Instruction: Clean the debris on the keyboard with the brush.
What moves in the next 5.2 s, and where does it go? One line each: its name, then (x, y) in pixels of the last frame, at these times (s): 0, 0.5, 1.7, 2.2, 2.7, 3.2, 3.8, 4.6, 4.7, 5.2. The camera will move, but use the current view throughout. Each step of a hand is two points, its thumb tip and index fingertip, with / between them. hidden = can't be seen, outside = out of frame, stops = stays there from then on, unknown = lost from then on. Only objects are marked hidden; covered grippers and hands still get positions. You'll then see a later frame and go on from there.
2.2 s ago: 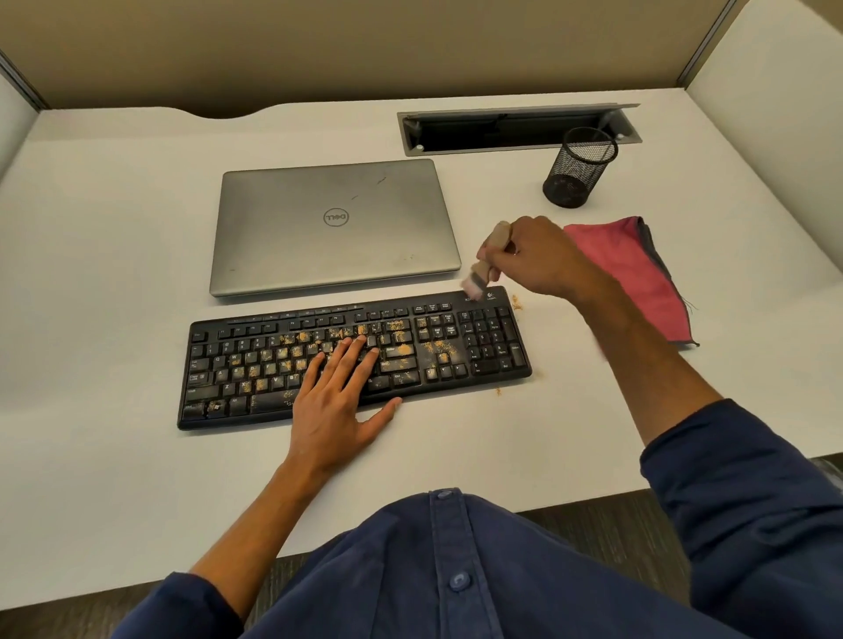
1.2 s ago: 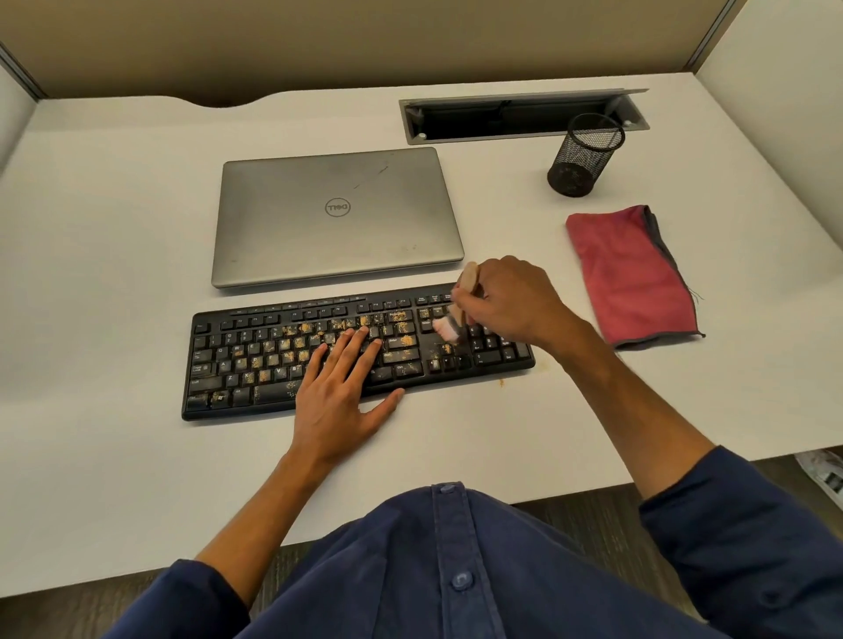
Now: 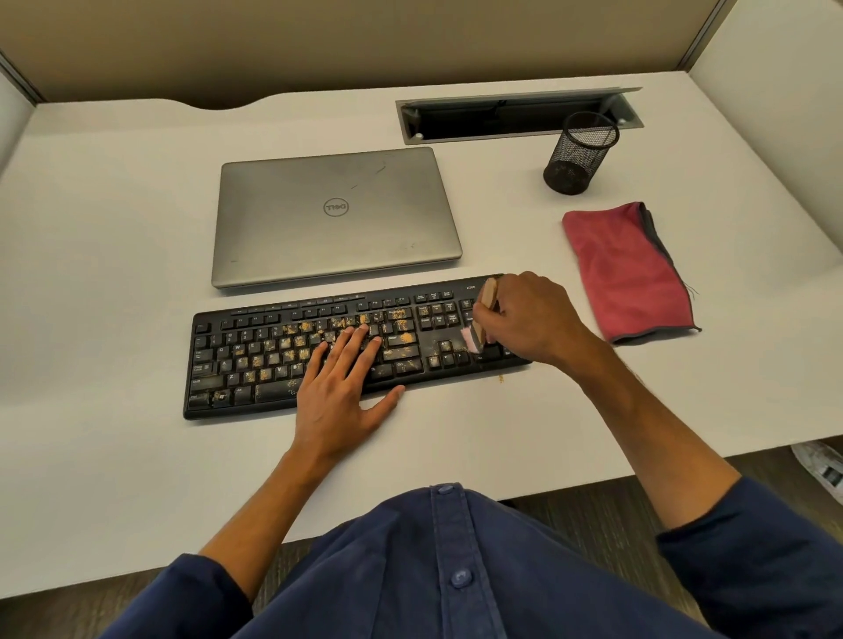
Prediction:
small wooden-handled paintbrush: (481, 318) (477, 324) (455, 326) (448, 315) (434, 316) (445, 334) (459, 335) (467, 336) (463, 330) (449, 311)
right hand: (477, 291)/(494, 318) (469, 303)/(479, 322) (449, 303)/(473, 335) (442, 295)/(467, 334) (429, 300)/(444, 327) (434, 304)/(459, 333) (456, 305)/(471, 333) (467, 309)/(484, 346) (463, 300)/(479, 339) (445, 282)/(461, 315)

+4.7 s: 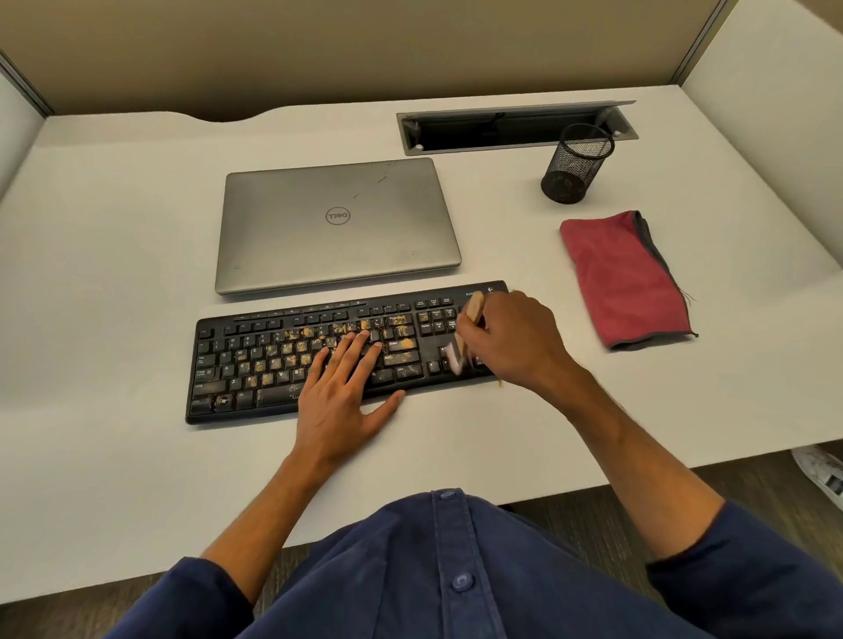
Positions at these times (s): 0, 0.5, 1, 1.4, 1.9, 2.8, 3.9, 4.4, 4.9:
small wooden-handled paintbrush: (462, 335) (449, 316) (435, 286) (456, 282) (481, 276) (508, 269) (497, 350) (473, 339) (439, 300)
right hand: (462, 305)/(478, 343) (445, 288)/(460, 320) (434, 262)/(451, 292) (453, 266)/(459, 276) (467, 269)/(469, 281) (513, 256)/(511, 275) (499, 326)/(499, 350) (476, 324)/(467, 335) (433, 291)/(429, 304)

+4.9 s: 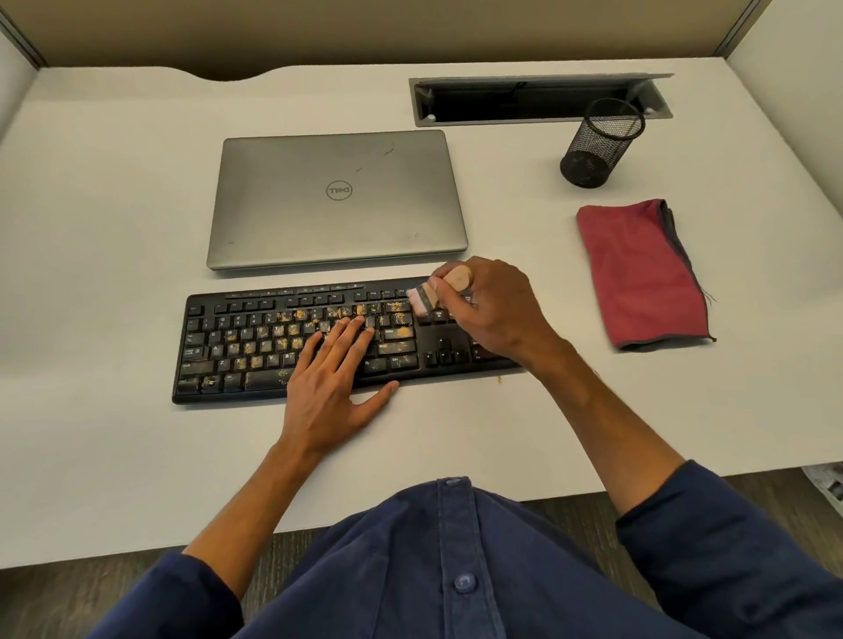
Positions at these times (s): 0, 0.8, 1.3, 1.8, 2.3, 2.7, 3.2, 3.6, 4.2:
small wooden-handled paintbrush: (437, 290) (408, 285) (416, 265) (422, 260) (424, 251) (414, 250) (410, 244) (422, 254) (418, 294)
left hand: (390, 378)/(363, 325) (365, 381)/(338, 328) (305, 381)/(274, 336) (249, 373)/(188, 333) (248, 370)/(189, 329) (243, 366)/(186, 330) (240, 366)/(186, 330) (257, 378)/(189, 330) (271, 393)/(189, 331)
right hand: (431, 280)/(427, 294) (397, 258)/(404, 273) (404, 242)/(414, 261) (414, 232)/(427, 253) (417, 219)/(436, 245) (410, 221)/(422, 246) (402, 223)/(416, 248) (415, 233)/(436, 266) (410, 266)/(431, 293)

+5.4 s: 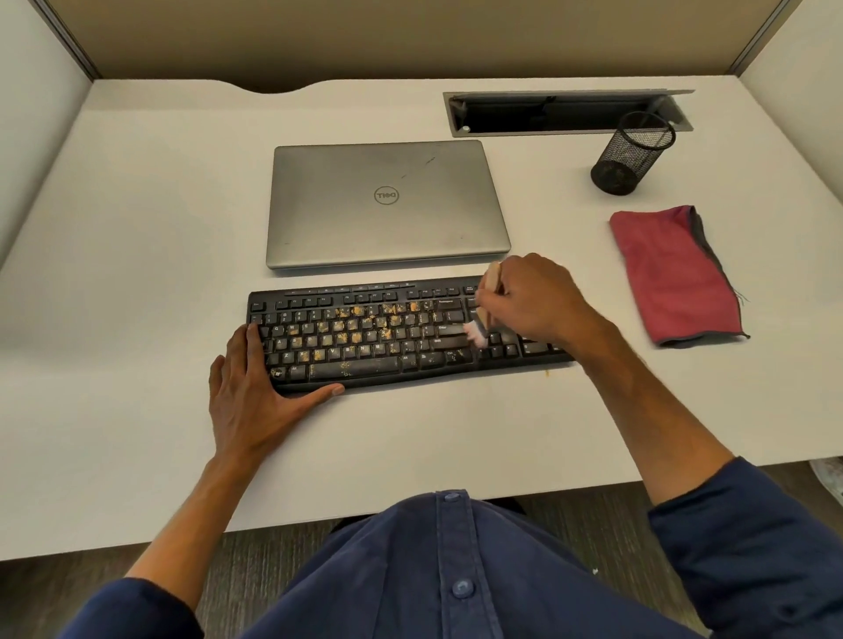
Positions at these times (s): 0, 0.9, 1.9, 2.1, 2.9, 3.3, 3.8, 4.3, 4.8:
small wooden-handled paintbrush: (485, 307) (501, 325) (517, 304) (506, 330) (527, 307) (529, 327) (511, 323) (547, 322) (542, 297)
right hand: (474, 286)/(484, 308) (506, 305)/(499, 322) (521, 282)/(514, 298) (505, 307)/(511, 335) (528, 284)/(533, 314) (530, 302)/(531, 328) (500, 322)/(497, 330) (544, 300)/(558, 323) (540, 278)/(535, 293)

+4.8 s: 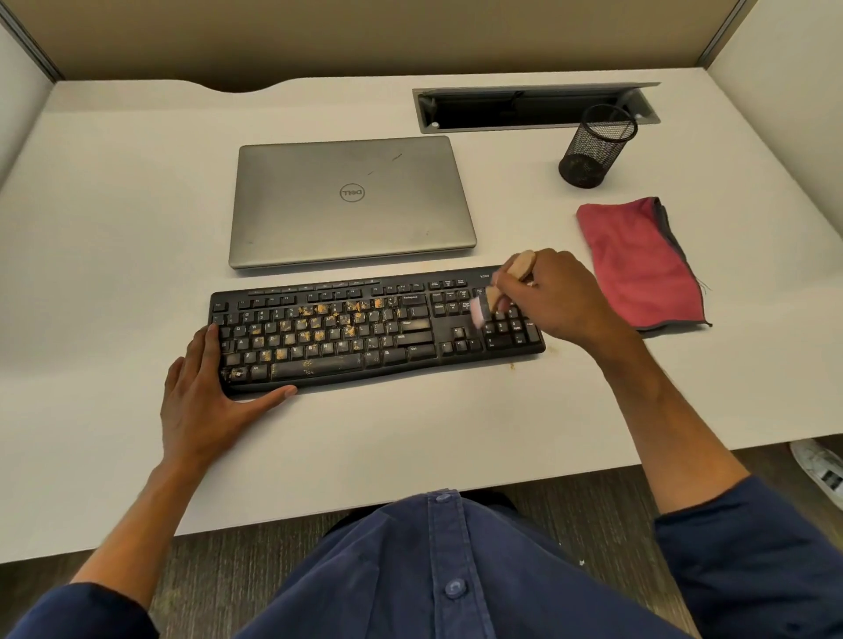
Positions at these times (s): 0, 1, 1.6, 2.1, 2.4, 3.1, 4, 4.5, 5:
small wooden-handled paintbrush: (498, 290) (448, 274) (443, 264) (467, 279) (442, 281) (493, 299) (494, 313) (437, 265) (424, 291)
right hand: (496, 271)/(492, 286) (448, 266)/(455, 281) (440, 259)/(446, 275) (468, 280)/(458, 285) (441, 280)/(434, 282) (491, 281)/(489, 299) (498, 303)/(498, 322) (435, 254)/(433, 271) (418, 283)/(412, 296)

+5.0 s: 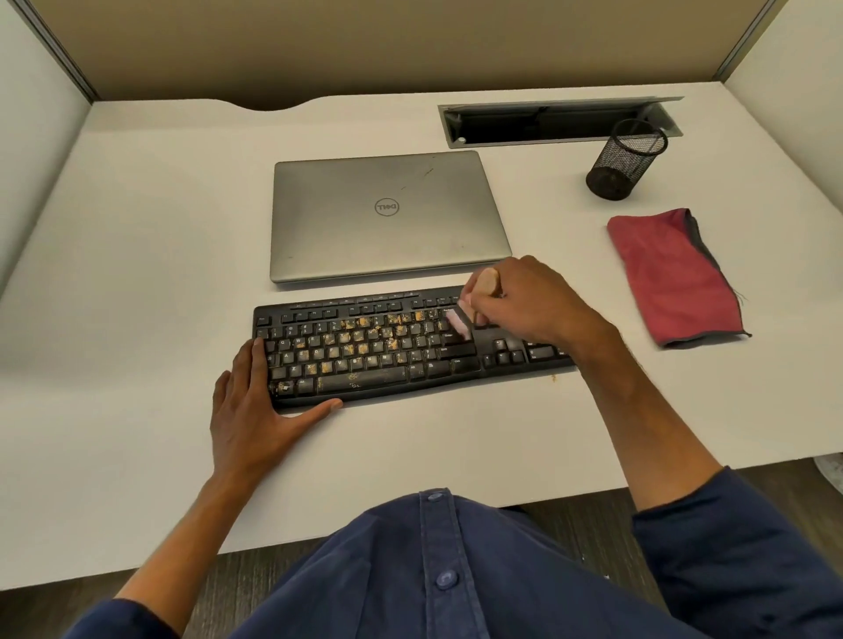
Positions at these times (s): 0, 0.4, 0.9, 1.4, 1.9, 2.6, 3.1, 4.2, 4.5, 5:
small wooden-handled paintbrush: (472, 304) (363, 293) (375, 298) (375, 294) (396, 288) (418, 279) (428, 289) (474, 264) (459, 277) (448, 250)
right hand: (467, 297)/(459, 309) (350, 296)/(350, 291) (367, 291)/(374, 290) (372, 287)/(377, 284) (389, 275)/(395, 279) (415, 262)/(415, 282) (425, 265)/(429, 287) (473, 241)/(471, 261) (461, 254)/(456, 270) (441, 230)/(438, 248)

